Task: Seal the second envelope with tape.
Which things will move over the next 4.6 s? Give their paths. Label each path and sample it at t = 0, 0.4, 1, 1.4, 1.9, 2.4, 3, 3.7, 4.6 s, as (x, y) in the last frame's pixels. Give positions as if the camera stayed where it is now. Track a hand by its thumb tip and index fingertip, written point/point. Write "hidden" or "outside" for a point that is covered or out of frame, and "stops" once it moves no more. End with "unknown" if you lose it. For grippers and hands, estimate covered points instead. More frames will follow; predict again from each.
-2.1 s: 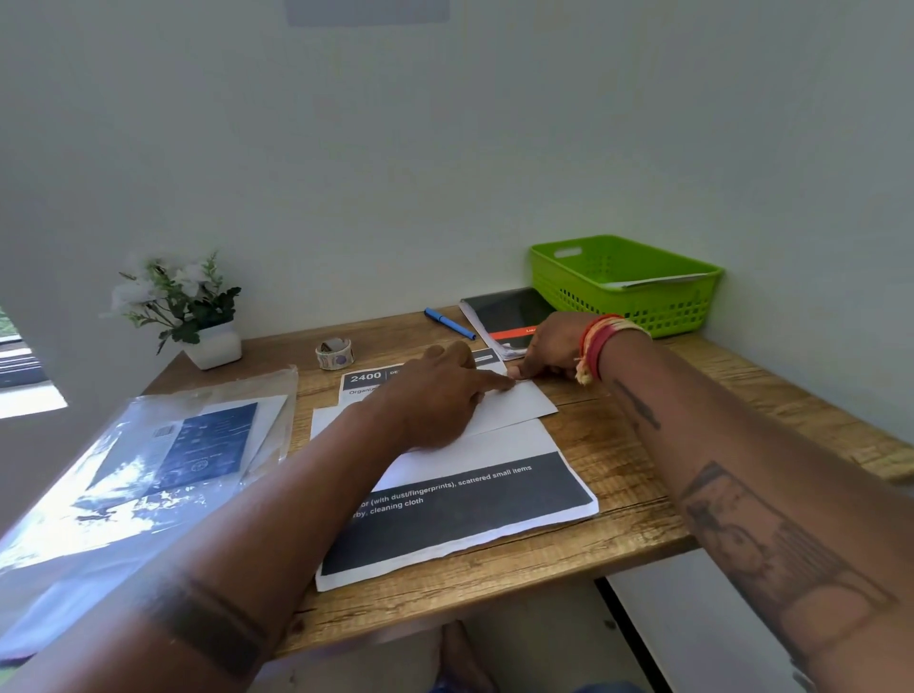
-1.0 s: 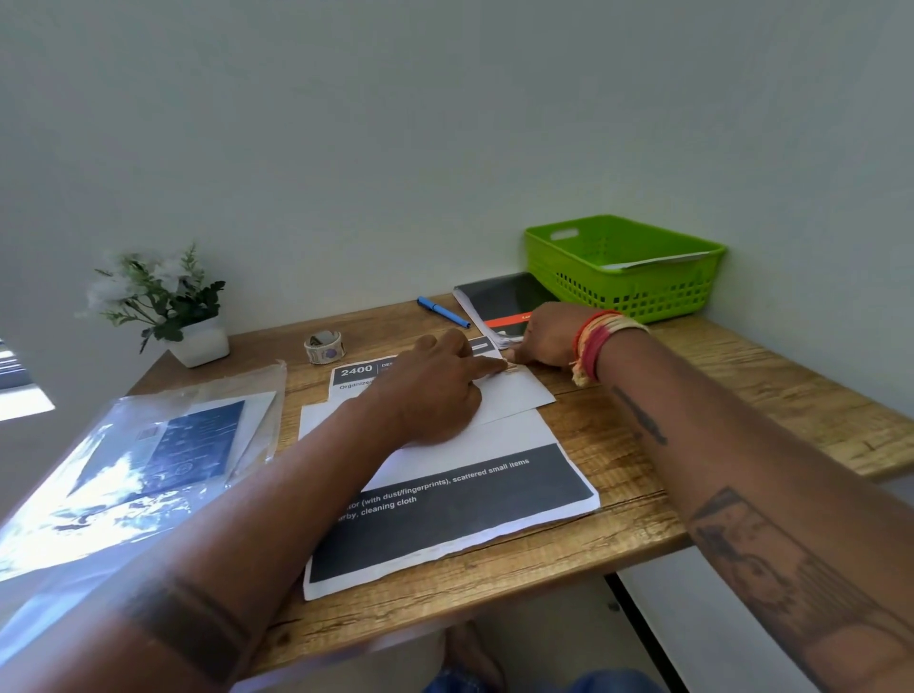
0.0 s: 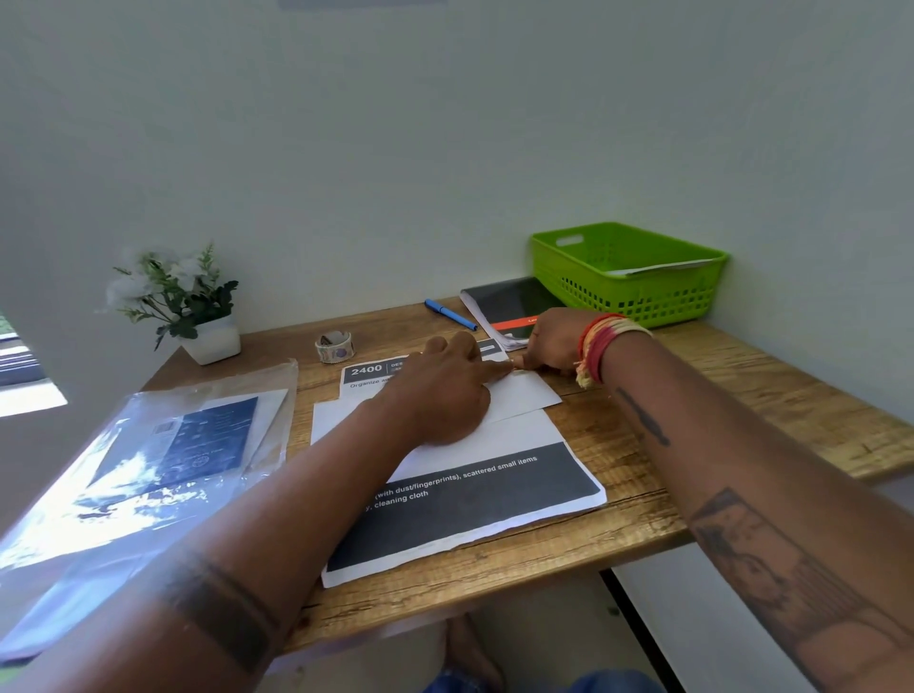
white stamped envelope: (440, 407) (436, 408) (434, 388) (433, 382) (427, 383) (418, 388) (415, 398) (411, 391) (560, 225)
left hand: (481, 379)/(511, 356) (467, 382)/(507, 374) (452, 345)/(445, 347) (462, 324)/(461, 308) (468, 320)/(469, 298) (518, 317)/(497, 326) (511, 310)/(500, 335) (508, 312)/(497, 331) (484, 199)/(475, 165)
right hand: (516, 362)/(541, 363) (515, 361)/(541, 358) (505, 346)/(523, 361) (521, 347)/(517, 350) (526, 320)/(542, 326) (528, 305)/(513, 324) (507, 350)/(503, 351) (516, 344)/(506, 347) (662, 222)/(658, 225)

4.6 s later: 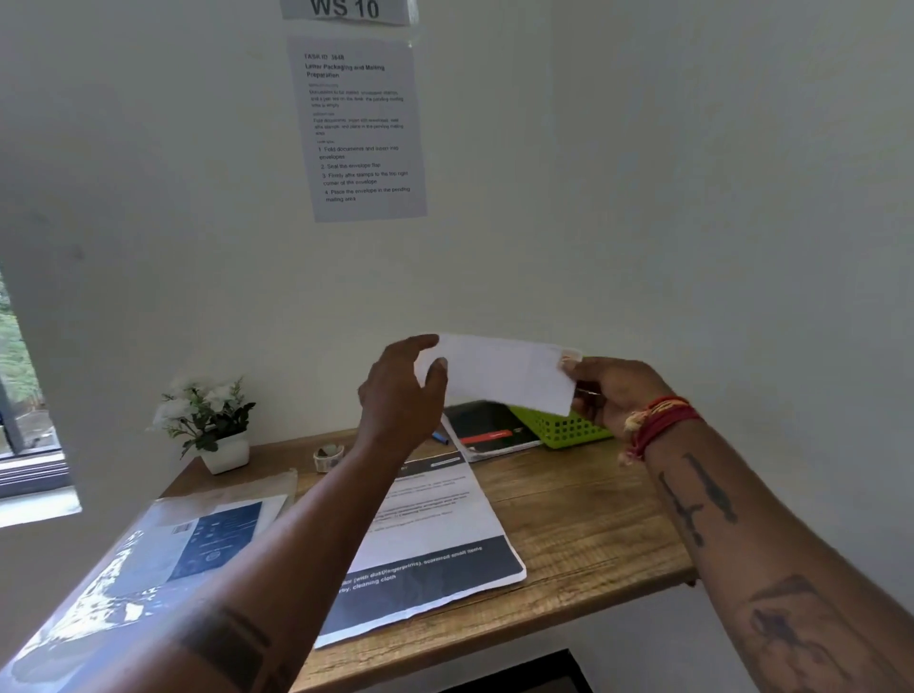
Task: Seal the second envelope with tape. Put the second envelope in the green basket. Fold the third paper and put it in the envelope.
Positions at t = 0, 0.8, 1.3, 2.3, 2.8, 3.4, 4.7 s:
white stamped envelope: (496, 372) (575, 390) stops
printed paper sheet with dark bands: (423, 526) (423, 526) (423, 526) (416, 530) (393, 537) (420, 518) (369, 503)
left hand: (440, 359)/(435, 336) (505, 416)/(496, 407) (492, 423)/(484, 414) (417, 495)/(397, 475) (407, 500)/(432, 485) (463, 496)/(468, 471) (424, 481)/(429, 463)
right hand: (563, 370)/(564, 371) (613, 391)/(616, 390) (603, 379)/(598, 402) (415, 473)/(418, 452) (444, 458)/(446, 452) (478, 450)/(474, 443) (428, 475)/(438, 468)

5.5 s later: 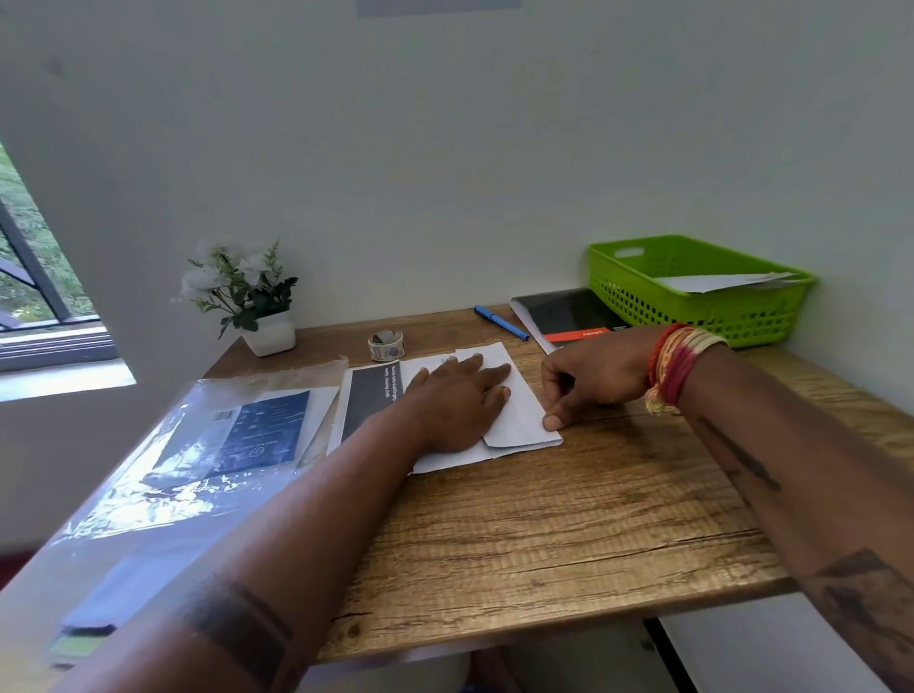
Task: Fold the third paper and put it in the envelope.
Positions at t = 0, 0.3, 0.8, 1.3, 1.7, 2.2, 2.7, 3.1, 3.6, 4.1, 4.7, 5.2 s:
printed paper sheet with dark bands: (443, 410) (444, 410) (445, 409) (447, 410) (448, 410) (450, 414) (456, 415) (463, 416) (469, 413) (465, 400) (447, 400) (440, 405)
left hand: (505, 386)/(507, 362) (506, 388)/(507, 362) (505, 387)/(507, 363) (507, 388)/(500, 358) (505, 388)/(501, 360) (502, 381)/(493, 349) (480, 389)/(482, 368) (489, 392)/(494, 367) (492, 392)/(493, 366) (493, 384)/(485, 347) (445, 332)/(452, 328) (441, 380)/(456, 343)
right hand: (544, 426)/(554, 407) (555, 441)/(552, 403) (529, 378)/(517, 376) (520, 356)/(501, 353) (513, 352)/(501, 346) (492, 354)/(474, 330) (489, 349)/(488, 315) (515, 341)/(497, 321) (508, 362)/(517, 329) (487, 313)/(492, 337) (467, 374)/(466, 369) (468, 376)/(468, 370)

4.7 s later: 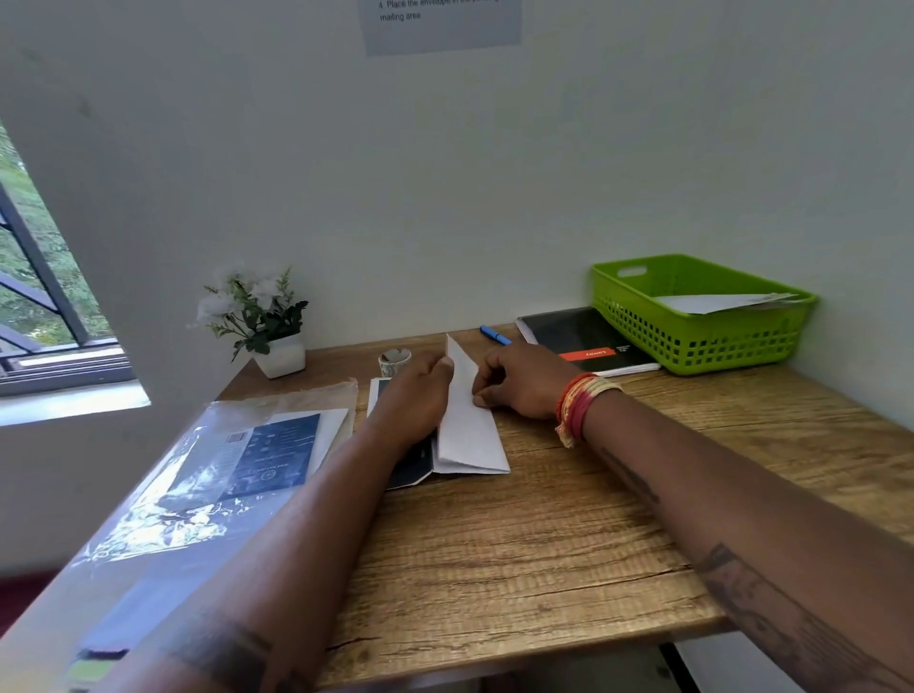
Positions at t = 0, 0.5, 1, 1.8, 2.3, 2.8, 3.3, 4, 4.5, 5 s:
left hand: (451, 355)/(458, 350) (448, 401)/(463, 364) (459, 401)/(475, 384) (457, 401)/(477, 382) (459, 400)/(477, 383) (461, 400)/(477, 383) (462, 400)/(463, 382) (457, 397)/(462, 383) (474, 404)/(477, 367) (480, 406)/(477, 375)
right hand: (474, 395)/(473, 390) (474, 397)/(474, 391) (478, 398)/(492, 394) (500, 444)/(496, 414) (509, 460)/(493, 418) (495, 398)/(481, 404) (485, 382)/(475, 380) (486, 363)/(478, 356) (469, 372)/(479, 378) (477, 372)/(474, 347)

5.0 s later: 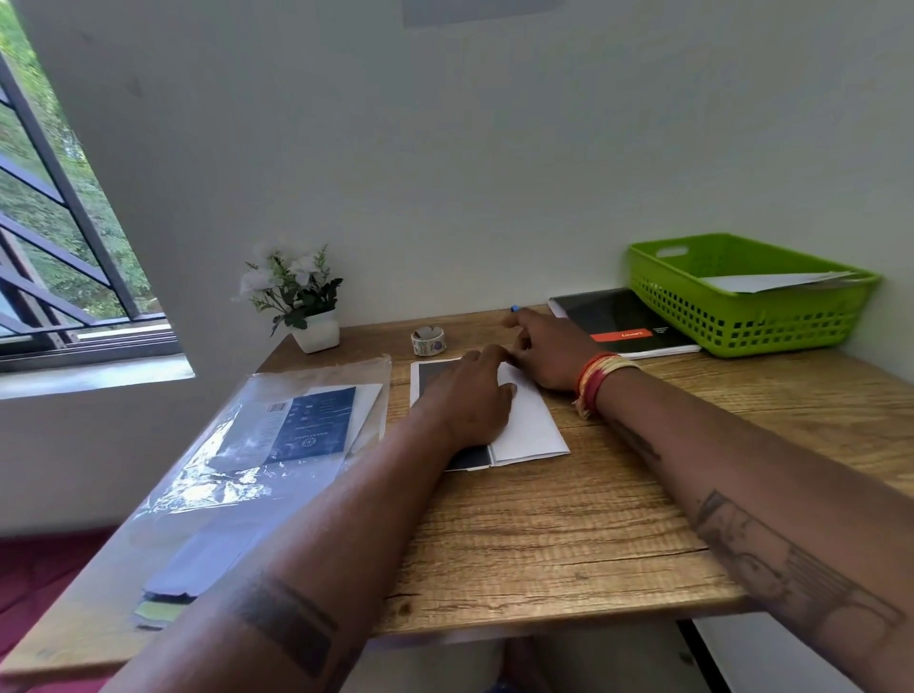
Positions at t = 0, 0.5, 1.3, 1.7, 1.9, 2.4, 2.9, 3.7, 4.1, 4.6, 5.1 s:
printed paper sheet with dark bands: (488, 413) (489, 409) (479, 396) (475, 389) (470, 390) (473, 396) stops
left hand: (513, 382)/(510, 352) (514, 383)/(504, 340) (487, 314)/(502, 331) (459, 357)/(465, 325) (449, 350)/(444, 322) (474, 383)/(490, 357) (477, 387)/(486, 358) stops
right hand: (510, 350)/(507, 325) (509, 346)/(502, 317) (495, 341)/(492, 328) (485, 373)/(482, 371) (486, 375)/(483, 371) (489, 373)/(495, 368) (496, 404)/(508, 398) (509, 392)/(487, 385) (502, 371)/(482, 366) (504, 361)/(482, 346) (484, 369)/(495, 331)

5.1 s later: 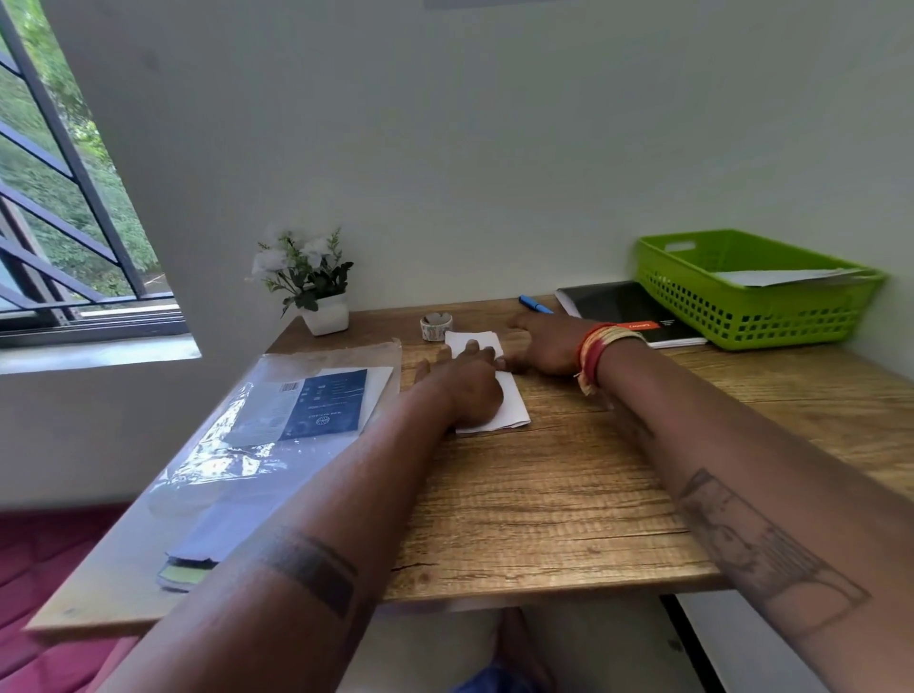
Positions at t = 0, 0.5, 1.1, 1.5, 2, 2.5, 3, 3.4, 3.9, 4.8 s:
printed paper sheet with dark bands: (484, 381) (484, 382) (489, 381) (484, 389) (484, 389) (484, 389) (484, 389) (484, 389) (484, 389) (509, 372)
white envelope with yellow flap strip: (250, 497) (250, 497) (250, 497) (250, 497) (198, 549) (183, 361) (196, 384) (313, 392) (356, 414) (371, 420)
left hand: (485, 379)/(489, 347) (488, 382)/(488, 343) (486, 359)/(493, 342) (368, 369)/(402, 363) (180, 447)/(219, 437) (135, 329)/(144, 292) (313, 293)/(313, 250) (373, 347)/(370, 311) (496, 393)/(477, 363) (505, 399)/(483, 364)
right hand: (495, 355)/(505, 319) (515, 397)/(510, 342) (516, 366)/(517, 350) (445, 382)/(438, 374) (187, 657)/(202, 565) (216, 291)/(225, 305) (369, 251)/(332, 225) (444, 331)/(451, 338) (504, 327)/(505, 337) (525, 323)/(525, 297)

